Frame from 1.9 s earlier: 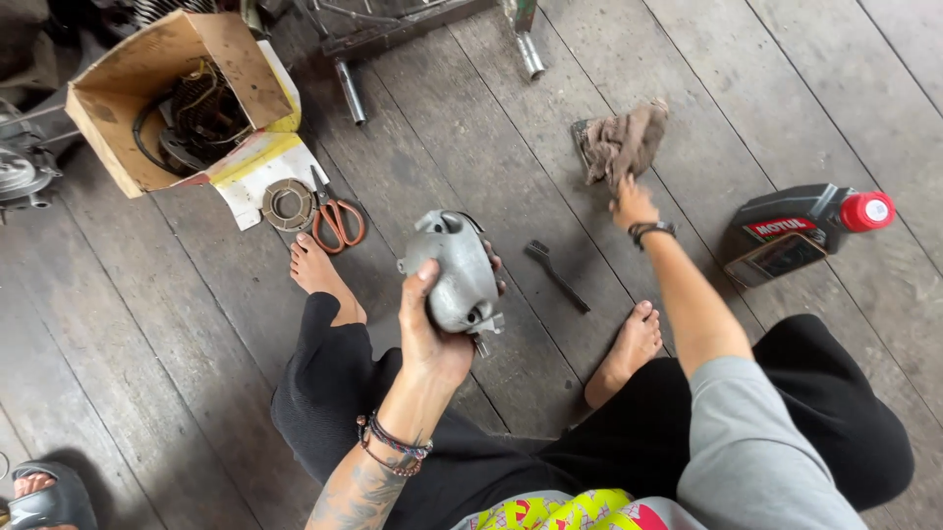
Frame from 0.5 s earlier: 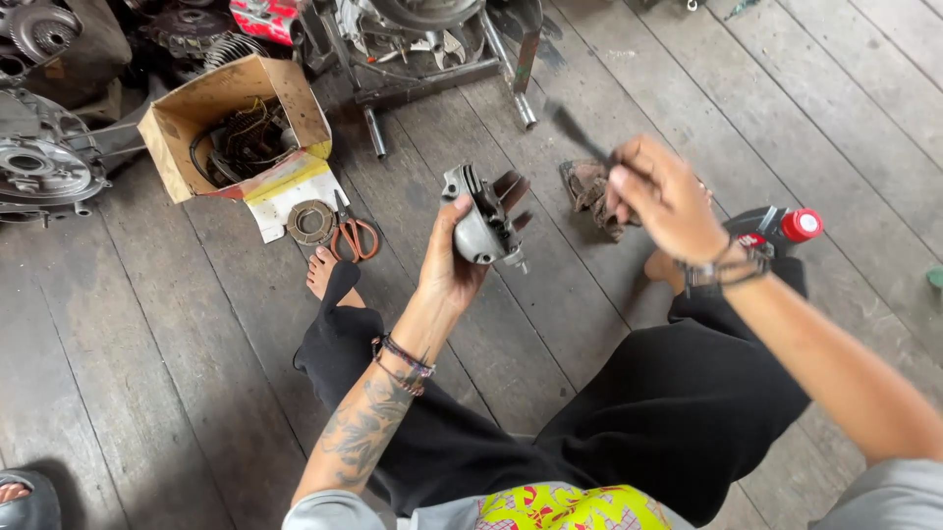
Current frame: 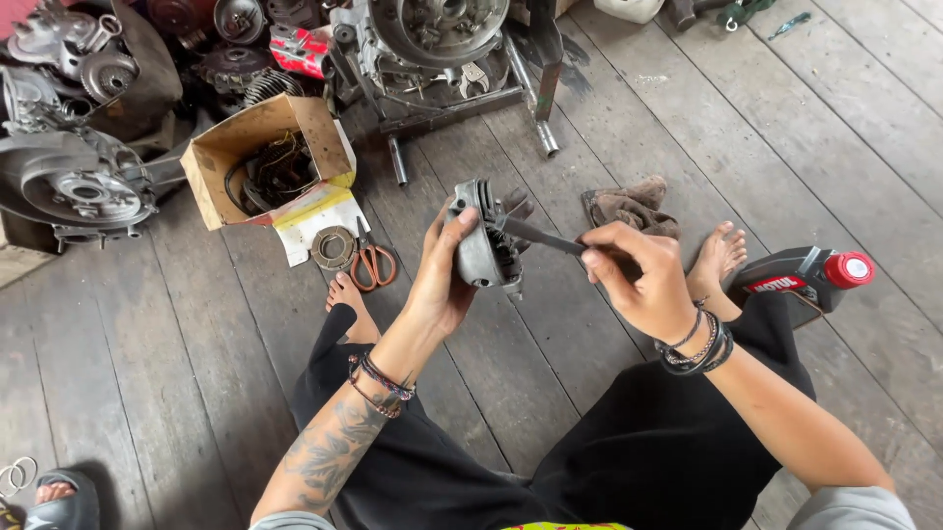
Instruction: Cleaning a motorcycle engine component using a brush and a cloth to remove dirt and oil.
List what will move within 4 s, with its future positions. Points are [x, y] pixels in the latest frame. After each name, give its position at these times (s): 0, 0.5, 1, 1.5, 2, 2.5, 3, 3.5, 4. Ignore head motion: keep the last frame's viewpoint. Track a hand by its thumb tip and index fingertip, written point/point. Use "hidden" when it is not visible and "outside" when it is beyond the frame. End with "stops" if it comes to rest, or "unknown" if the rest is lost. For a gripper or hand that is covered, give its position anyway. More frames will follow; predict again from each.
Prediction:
grey metal engine component: [485, 238] [479, 268] [494, 292] [490, 272] [494, 280] [498, 277] [500, 279] [507, 287] [524, 268]
black cleaning brush: [566, 246] [503, 212] [526, 218] [574, 180] [532, 192] [518, 209] [562, 220] [591, 227] [714, 226]
left hand: [467, 209]/[484, 193] [460, 228]/[491, 202] [468, 255]/[508, 241] [483, 249]/[500, 231] [519, 260]/[504, 225] [536, 306]/[515, 250] [539, 311]/[481, 188] [540, 324]/[496, 198] [543, 289]/[518, 196]
right hand: [590, 244]/[580, 244] [574, 265]/[569, 270] [574, 256]/[575, 265] [611, 222]/[604, 239] [604, 223]/[605, 223] [593, 243]/[599, 247] [600, 262]/[607, 260] [603, 265]/[617, 261] [625, 244]/[639, 236]

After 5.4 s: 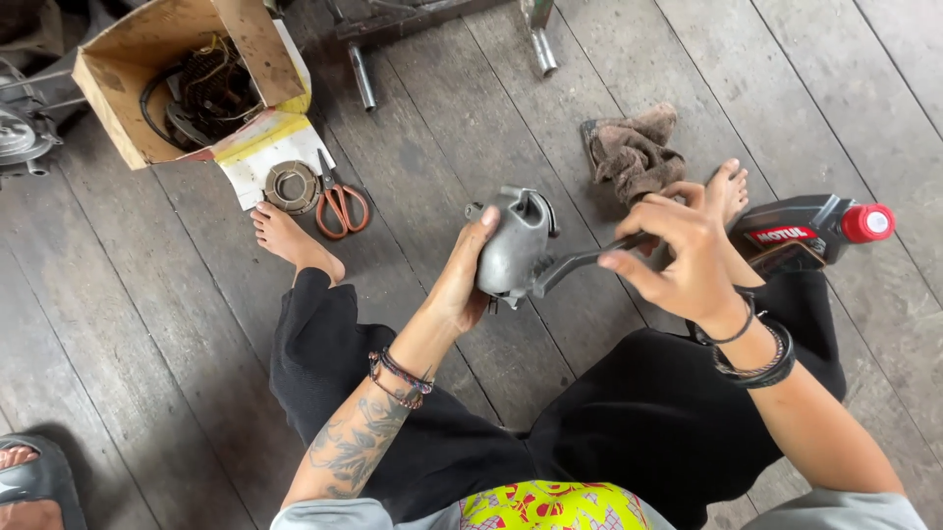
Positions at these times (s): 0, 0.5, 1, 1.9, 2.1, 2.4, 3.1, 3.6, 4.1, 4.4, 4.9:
grey metal engine component: [514, 246] [525, 240] [532, 237] [510, 237] [497, 218] [488, 213] [476, 207] [530, 238] [552, 265] [519, 247] [477, 218]
black cleaning brush: [595, 256] [603, 256] [618, 242] [578, 280] [578, 256] [564, 258] [619, 212] [560, 306] [606, 236] [621, 171] [537, 274]
left hand: [501, 200]/[487, 210] [518, 205]/[508, 185] [503, 196]/[526, 169] [469, 175]/[528, 193] [442, 170]/[507, 183] [428, 164]/[491, 173] [423, 170]/[483, 160] [467, 167]/[525, 200] [524, 206]/[566, 207] [500, 194]/[533, 204] [452, 176]/[476, 186]
right hand: [599, 246]/[621, 229] [605, 252]/[631, 234] [618, 255]/[646, 239] [572, 277]/[611, 258] [570, 261]/[605, 250] [563, 266]/[595, 261] [624, 224]/[652, 232] [548, 284]/[550, 231] [565, 258]/[590, 250] [644, 200]/[611, 191] [538, 290]/[529, 297]

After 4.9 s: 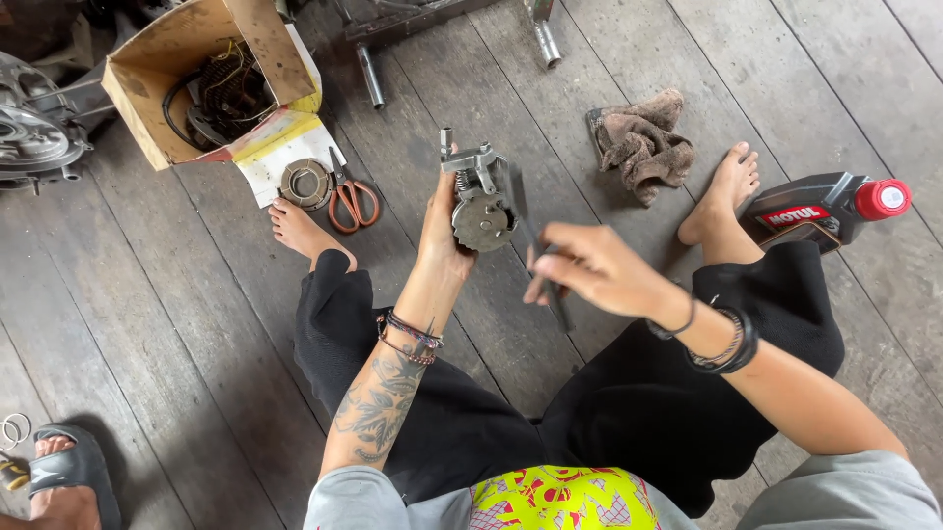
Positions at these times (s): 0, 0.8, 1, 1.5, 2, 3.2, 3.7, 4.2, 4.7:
grey metal engine component: [480, 200] [500, 207] [503, 205] [504, 209] [506, 216] [490, 204] [473, 185] [494, 189] [490, 185]
black cleaning brush: [536, 247] [616, 173] [617, 170] [617, 174] [624, 179] [605, 192] [617, 178] [577, 204] [582, 193]
left hand: [455, 159]/[479, 170] [494, 165]/[504, 178] [496, 162]/[508, 178] [494, 166]/[507, 180] [500, 173]/[512, 186] [479, 160]/[487, 167] [450, 151]/[475, 158] [478, 157]/[494, 163] [468, 162]/[481, 161]
right hand: [537, 263]/[530, 270] [629, 183]/[646, 171] [629, 177]/[646, 171] [628, 176]/[645, 166] [636, 182]/[656, 169] [621, 187]/[637, 179] [624, 182]/[638, 175] [579, 210]/[596, 198] [585, 206]/[603, 191]

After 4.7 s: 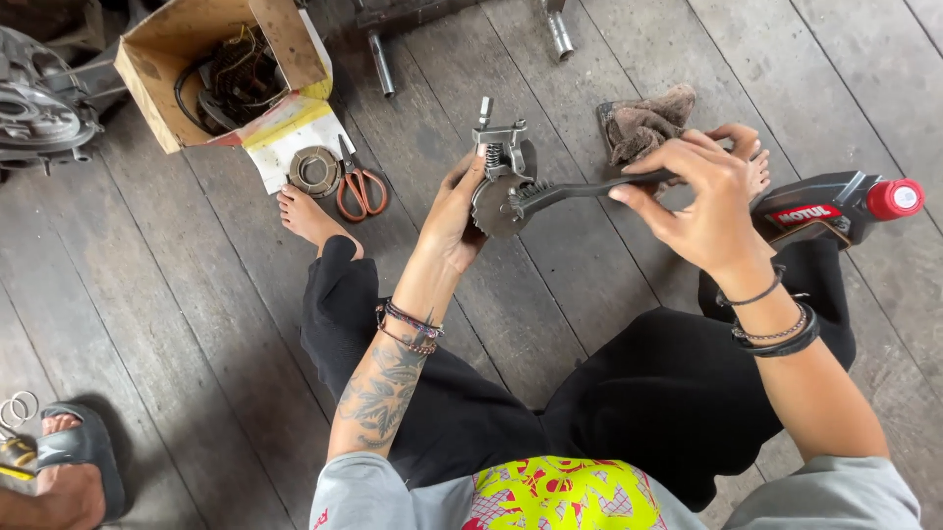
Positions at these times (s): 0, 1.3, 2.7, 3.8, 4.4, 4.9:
grey metal engine component: [502, 180] [503, 183] [480, 191] [493, 182] [497, 177] [509, 186]
black cleaning brush: [595, 188] [615, 177] [622, 190] [633, 163] [620, 167] [596, 201]
left hand: [482, 156]/[494, 156] [476, 161]/[477, 156] [453, 189]/[485, 137] [463, 162]/[479, 158] [472, 163]/[473, 155] [489, 166]/[500, 142]
right hand: [599, 201]/[617, 187] [628, 181]/[648, 174] [620, 183]/[636, 175] [637, 172]/[660, 171] [629, 180]/[656, 176] [602, 208]/[624, 194]

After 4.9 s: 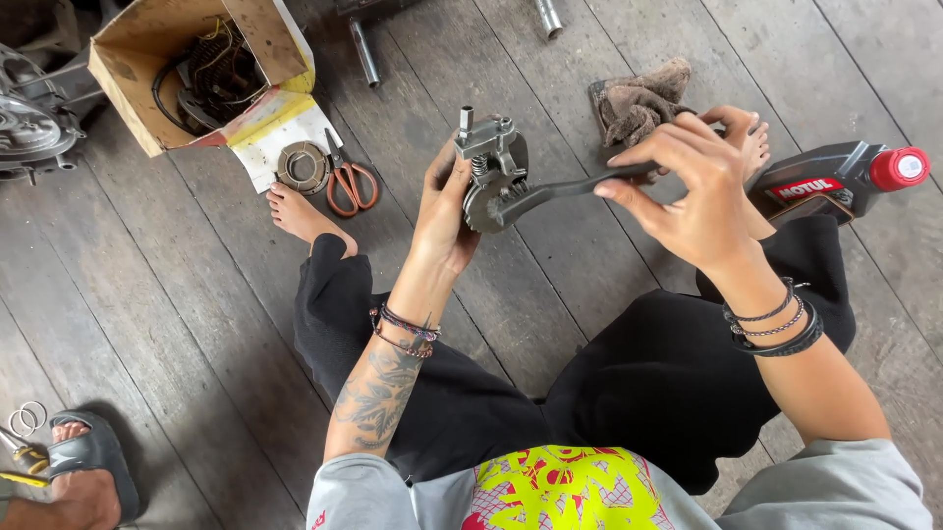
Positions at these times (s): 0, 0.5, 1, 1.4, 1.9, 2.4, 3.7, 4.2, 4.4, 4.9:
grey metal engine component: [494, 174] [501, 177] [503, 182] [501, 173] [454, 160] [454, 161] [464, 162] [456, 162] [472, 167] [478, 171]
black cleaning brush: [584, 185] [576, 207] [569, 214] [601, 182] [530, 206] [521, 226] [528, 240] [584, 152] [590, 160] [595, 185]
left hand: [470, 153]/[483, 127] [477, 156]/[488, 134] [485, 153]/[495, 137] [479, 154]/[482, 131] [424, 154]/[407, 138] [419, 145]/[414, 115] [437, 143]/[431, 116] [429, 153]/[412, 150] [446, 152]/[437, 132] [456, 151]/[465, 127]
right hand: [590, 194]/[613, 178] [588, 205]/[608, 190] [586, 208]/[609, 190] [602, 194]/[628, 175] [552, 222]/[559, 240] [540, 249]/[537, 272] [534, 251]/[523, 279] [587, 183]/[594, 204] [608, 173]/[618, 161] [592, 180]/[602, 166]

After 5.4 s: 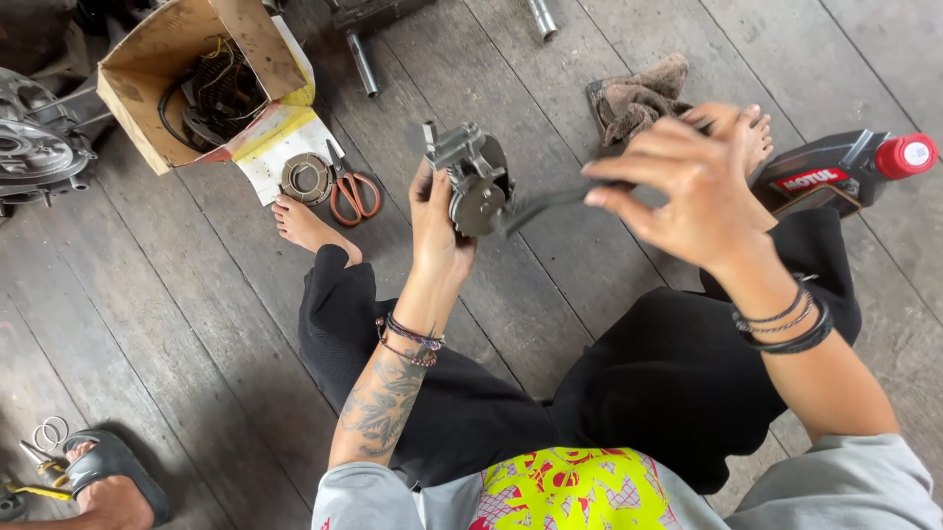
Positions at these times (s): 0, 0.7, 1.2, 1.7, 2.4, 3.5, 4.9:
grey metal engine component: [471, 180] [470, 177] [487, 183] [496, 187] [490, 180] [483, 197] [444, 222]
black cleaning brush: [589, 188] [591, 182] [559, 211] [575, 191] [594, 165] [590, 202] [581, 162]
left hand: [441, 166]/[438, 152] [437, 159]/[456, 149] [462, 162]/[471, 143] [472, 164]/[485, 145] [437, 150]/[483, 164] [445, 155]/[483, 151] [401, 192]/[441, 166]
right hand: [586, 190]/[592, 171] [596, 184]/[600, 168] [558, 218]/[563, 197] [584, 190]/[591, 173] [606, 168]/[613, 151] [594, 210]/[596, 194] [591, 166]/[605, 164]

